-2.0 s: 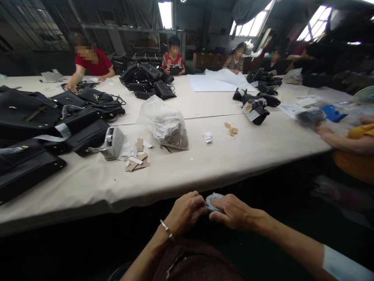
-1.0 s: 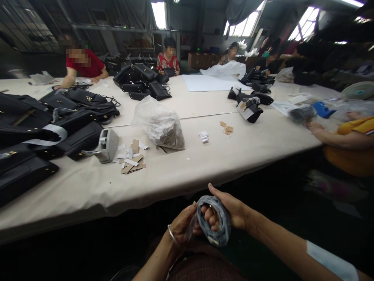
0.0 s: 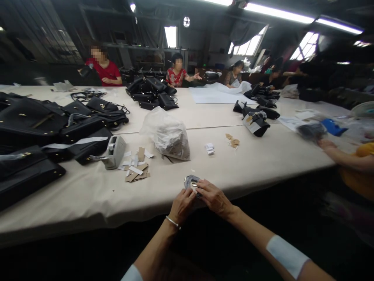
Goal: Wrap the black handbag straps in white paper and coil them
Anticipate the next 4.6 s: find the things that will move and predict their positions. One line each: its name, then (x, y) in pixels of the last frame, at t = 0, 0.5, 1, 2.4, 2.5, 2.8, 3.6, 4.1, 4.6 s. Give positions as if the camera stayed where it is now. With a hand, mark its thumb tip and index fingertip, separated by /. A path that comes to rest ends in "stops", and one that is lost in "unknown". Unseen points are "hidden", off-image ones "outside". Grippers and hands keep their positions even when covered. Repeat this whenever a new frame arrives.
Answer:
coiled paper-wrapped strap: (192, 185) (184, 187) (182, 180) (109, 192) (109, 192) (115, 192) (107, 180) (116, 163) (118, 161)
left hand: (196, 199)/(198, 195) (182, 198)/(186, 196) (181, 187)/(182, 187) (111, 201)/(115, 197) (110, 201)/(115, 197) (108, 205)/(117, 194) (107, 185)/(111, 188) (110, 165)/(119, 167) (107, 161)/(114, 161)
right hand: (202, 197)/(194, 190) (189, 195)/(184, 194) (189, 185)/(190, 186) (148, 156)/(150, 158) (147, 155)/(150, 156) (150, 158)/(153, 157) (150, 158)/(150, 158) (122, 164)/(128, 162) (132, 168)/(134, 170)

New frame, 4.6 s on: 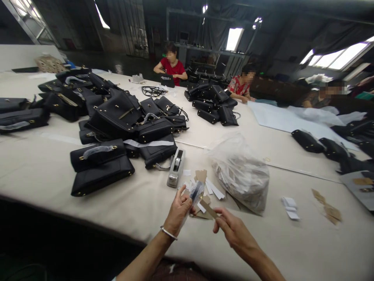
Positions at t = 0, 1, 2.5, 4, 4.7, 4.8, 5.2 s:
coiled paper-wrapped strap: (196, 194) (211, 218) (221, 249) (145, 210) (149, 205) (150, 206) (163, 203)
small white and brown paper strip: (209, 209) (204, 209) (217, 239) (137, 217) (143, 211) (143, 212) (157, 208)
left hand: (192, 197)/(185, 186) (209, 222)/(209, 224) (217, 240)/(215, 239) (137, 213)/(135, 216) (141, 209)/(142, 211) (144, 209)/(145, 211) (158, 208)/(158, 211)
right hand: (216, 217)/(212, 216) (216, 256)/(210, 228) (223, 242)/(218, 243) (175, 172)/(176, 176) (170, 191)/(173, 196) (163, 199)/(166, 203) (162, 211)/(166, 215)

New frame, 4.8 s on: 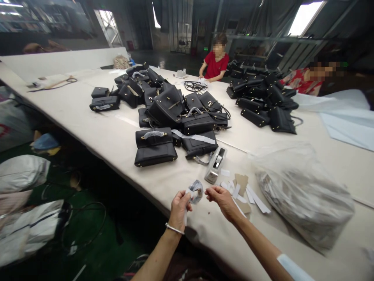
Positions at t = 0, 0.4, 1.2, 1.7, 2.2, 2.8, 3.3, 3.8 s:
coiled paper-wrapped strap: (195, 192) (208, 193) (243, 221) (249, 220) (221, 212) (179, 224) (183, 214) (199, 203)
small white and brown paper strip: (189, 194) (203, 196) (236, 213) (235, 210) (209, 206) (169, 221) (173, 212) (193, 201)
left hand: (191, 193)/(189, 194) (205, 196)/(203, 199) (240, 214)/(234, 213) (237, 203)/(234, 207) (209, 202)/(208, 207) (170, 221)/(170, 224) (176, 210)/(174, 213) (195, 200)/(194, 201)
right hand: (207, 189)/(207, 194) (207, 200)/(210, 205) (241, 219)/(241, 225) (263, 231)/(272, 240) (249, 205)/(247, 210) (215, 167)/(214, 170) unknown

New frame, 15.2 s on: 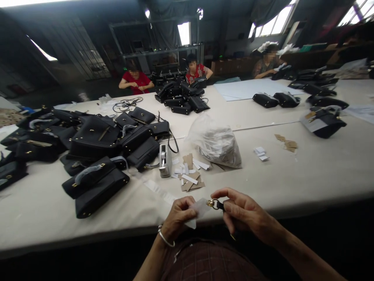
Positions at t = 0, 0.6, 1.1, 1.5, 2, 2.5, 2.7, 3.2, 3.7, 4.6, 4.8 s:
long translucent white paper sleeve: (167, 199) (166, 199) (162, 199) (162, 200) (163, 198) (163, 197) (164, 198) (166, 196) (164, 196) (177, 202) (179, 201)
black strap with gold clasp: (220, 205) (216, 211) (215, 218) (220, 208) (217, 211) (214, 212) (216, 212) (218, 209) (212, 212) (232, 214) (236, 220)
left hand: (198, 211)/(192, 215) (197, 215)/(198, 221) (204, 215)/(207, 215) (200, 214)/(202, 218) (201, 215)/(202, 221) (204, 214)/(207, 213) (203, 208)/(209, 209) (213, 216)/(214, 207) (202, 209)/(202, 212) (220, 214)/(215, 216) (231, 222)/(225, 218)
right hand: (224, 203)/(212, 199) (218, 210)/(207, 206) (217, 215)/(203, 200) (225, 205)/(209, 192) (220, 208)/(206, 195) (214, 209)/(204, 198) (217, 212)/(206, 196) (221, 209)/(209, 193) (228, 228)/(221, 227) (245, 214)/(245, 221) (248, 222)/(248, 229)

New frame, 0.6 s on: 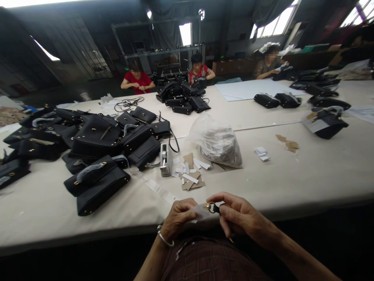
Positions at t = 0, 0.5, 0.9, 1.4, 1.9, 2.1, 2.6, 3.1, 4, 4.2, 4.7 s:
long translucent white paper sleeve: (167, 197) (163, 197) (163, 198) (164, 196) (164, 195) (165, 195) (167, 194) (165, 194) (177, 200) (180, 200) (176, 198)
black strap with gold clasp: (216, 209) (215, 215) (221, 206) (217, 209) (214, 210) (217, 211) (218, 208) (212, 210) (232, 213) (237, 218) (237, 224)
left hand: (197, 213)/(198, 219) (204, 213)/(207, 213) (201, 212)/(202, 217) (202, 213)/(202, 219) (205, 212)/(207, 211) (203, 206)/(209, 207) (213, 214)/(214, 206) (202, 208)/(202, 210) (221, 213)/(215, 214) (231, 220)/(225, 217) (226, 226)/(228, 230)
right hand: (219, 208)/(208, 204) (218, 212)/(204, 198) (225, 203)/(210, 190) (220, 206)/(207, 193) (214, 207)/(204, 197) (217, 210)/(207, 195) (221, 208)/(209, 192) (228, 226)/(221, 225) (246, 213)/(245, 219) (248, 220)/(248, 228) (247, 227)/(239, 228)

